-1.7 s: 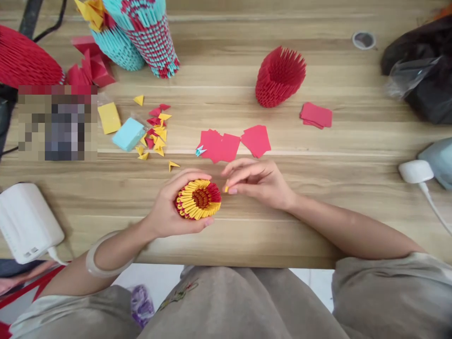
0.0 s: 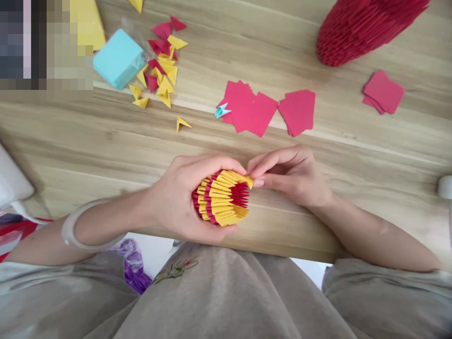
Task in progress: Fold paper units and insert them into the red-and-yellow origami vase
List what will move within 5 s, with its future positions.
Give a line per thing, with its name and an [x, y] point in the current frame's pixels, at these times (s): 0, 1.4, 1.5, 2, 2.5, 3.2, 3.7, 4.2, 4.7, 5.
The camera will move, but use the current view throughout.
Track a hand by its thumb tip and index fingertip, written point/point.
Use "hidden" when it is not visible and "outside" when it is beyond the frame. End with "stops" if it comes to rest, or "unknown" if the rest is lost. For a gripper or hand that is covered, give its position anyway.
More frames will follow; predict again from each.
red-and-yellow origami vase: [221, 198] [223, 198] [223, 198] [222, 197] [229, 186] [225, 176] [226, 177] stops
left hand: [236, 225]/[253, 182] [239, 222]/[250, 189] [240, 222]/[250, 189] [239, 216]/[250, 184] [231, 192]/[244, 166] [237, 189]/[243, 160] [233, 181]/[240, 162] [235, 186]/[241, 167] [235, 187]/[241, 169] [233, 183]/[238, 166]
right hand: [252, 186]/[254, 179] [246, 185]/[248, 177] [246, 186]/[250, 177] [245, 186]/[250, 183] [261, 191]/[254, 192] [252, 196]/[249, 195] [251, 193]/[247, 184] [248, 193]/[248, 185] stops

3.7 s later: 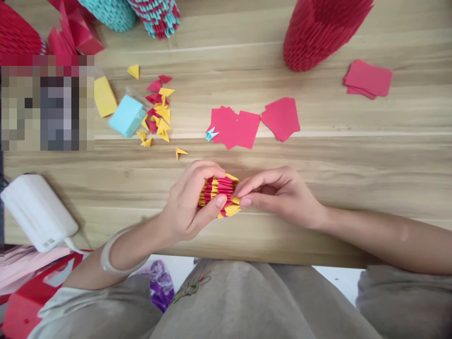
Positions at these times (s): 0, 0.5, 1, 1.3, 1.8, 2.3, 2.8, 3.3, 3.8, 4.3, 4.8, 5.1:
right hand: [242, 206]/[238, 198] [240, 206]/[240, 198] [240, 209]/[240, 201] [239, 206]/[238, 200] [238, 210]/[238, 204] [238, 205]/[239, 203] [241, 207]/[243, 205] [240, 208]/[243, 206] [242, 210]/[241, 206] stops

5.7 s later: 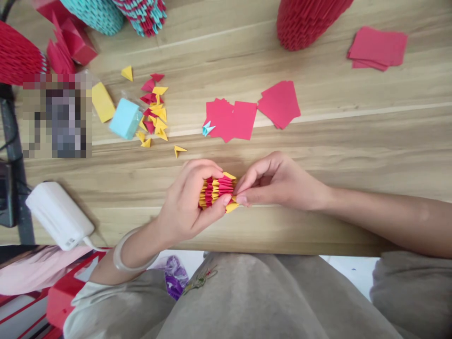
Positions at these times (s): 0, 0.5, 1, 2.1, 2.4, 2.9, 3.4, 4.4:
red-and-yellow origami vase: [217, 191] [216, 191] [216, 190] [218, 192] [217, 190] [217, 200] [225, 210] [217, 232]
left hand: [227, 194]/[225, 178] [228, 195]/[224, 180] [221, 191]/[222, 177] [217, 187]/[223, 178] [217, 181]/[222, 170] [211, 196]/[223, 176] [217, 195]/[231, 185] [225, 216]/[226, 200]
right hand: [237, 203]/[239, 201] [235, 205]/[239, 201] [236, 202]/[239, 195] [229, 215]/[248, 195] [228, 204]/[246, 187] [240, 206]/[231, 206] [242, 206]/[237, 220] [187, 145]/[184, 147]

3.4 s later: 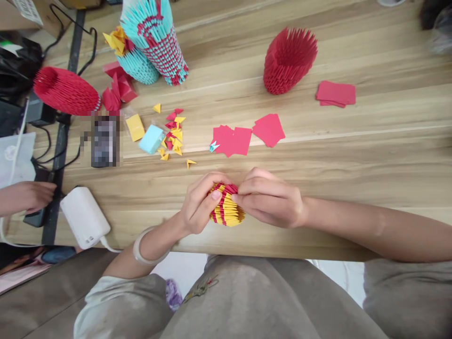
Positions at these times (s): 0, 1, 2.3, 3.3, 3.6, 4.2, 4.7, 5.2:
red-and-yellow origami vase: [226, 204] [219, 221] [212, 185] [223, 193] [213, 189] [223, 194] [226, 204] [216, 200]
yellow folded paper unit: [190, 162] [190, 162] [237, 168] [231, 172] [238, 170] [238, 170] [231, 183] [242, 174]
left hand: [220, 192]/[231, 187] [226, 204]/[227, 199] [205, 176]/[220, 166] [219, 183]/[225, 173] [206, 174]/[220, 169] [219, 193]/[227, 176] [232, 228]/[229, 188] [223, 218]/[226, 182]
right hand: [239, 201]/[235, 212] [198, 158]/[196, 159] [242, 172]/[238, 169] [235, 176]/[232, 178] [242, 174]/[237, 165] [239, 183]/[232, 176] [239, 192]/[235, 193] [243, 180]/[237, 172]

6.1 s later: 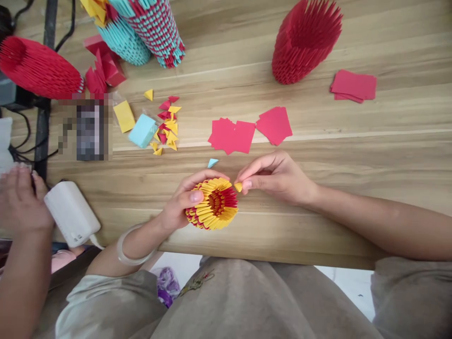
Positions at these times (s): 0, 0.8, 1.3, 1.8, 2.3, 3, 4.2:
red-and-yellow origami vase: [212, 203] [211, 206] [212, 205] [213, 203] [212, 205] [209, 204] [215, 213]
yellow folded paper unit: [238, 186] [236, 189] [233, 188] [232, 187] [232, 190] [229, 190] [229, 198]
left hand: [209, 199]/[229, 182] [216, 198]/[231, 187] [221, 192]/[231, 187] [223, 193]/[232, 186] [222, 195]/[231, 187] [218, 193]/[227, 184] [223, 238]/[223, 205]
right hand: [242, 189]/[241, 181] [239, 190]/[238, 185] [236, 189]/[238, 185] [234, 193]/[239, 188] [235, 193]/[238, 187] [230, 198]/[238, 193] [231, 205]/[226, 199]

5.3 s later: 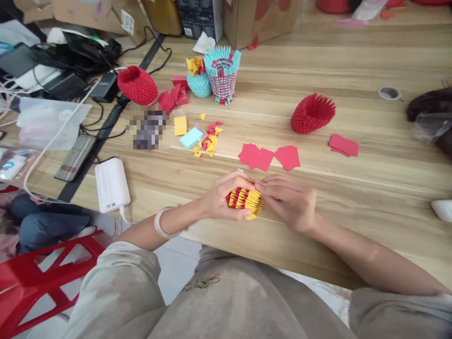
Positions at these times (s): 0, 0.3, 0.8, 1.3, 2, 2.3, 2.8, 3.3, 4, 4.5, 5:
red-and-yellow origami vase: [244, 201] [240, 204] [238, 201] [240, 206] [240, 202] [240, 200] [244, 196] [244, 187] [244, 188] [241, 190] [241, 186]
yellow folded paper unit: hidden hidden hidden hidden hidden [255, 171] [263, 181] [265, 183] [263, 189] [260, 191] [260, 187]
left hand: [252, 218]/[256, 191] [250, 221]/[252, 195] [248, 219]/[250, 188] [248, 219]/[257, 194] [248, 210]/[257, 190] [246, 207]/[255, 188] [246, 200]/[257, 181] [243, 183]/[252, 176] [238, 196]/[254, 175] [242, 198]/[256, 178] [246, 201]/[256, 173]
right hand: [260, 194]/[252, 195] [256, 193]/[250, 194] [255, 198]/[251, 196] [224, 143]/[220, 146] [234, 140]/[227, 141] [253, 170]/[256, 167] [266, 188]/[262, 180] [269, 185]/[268, 181] [266, 192]/[268, 188] [263, 193]/[265, 189] [261, 191]/[264, 185]

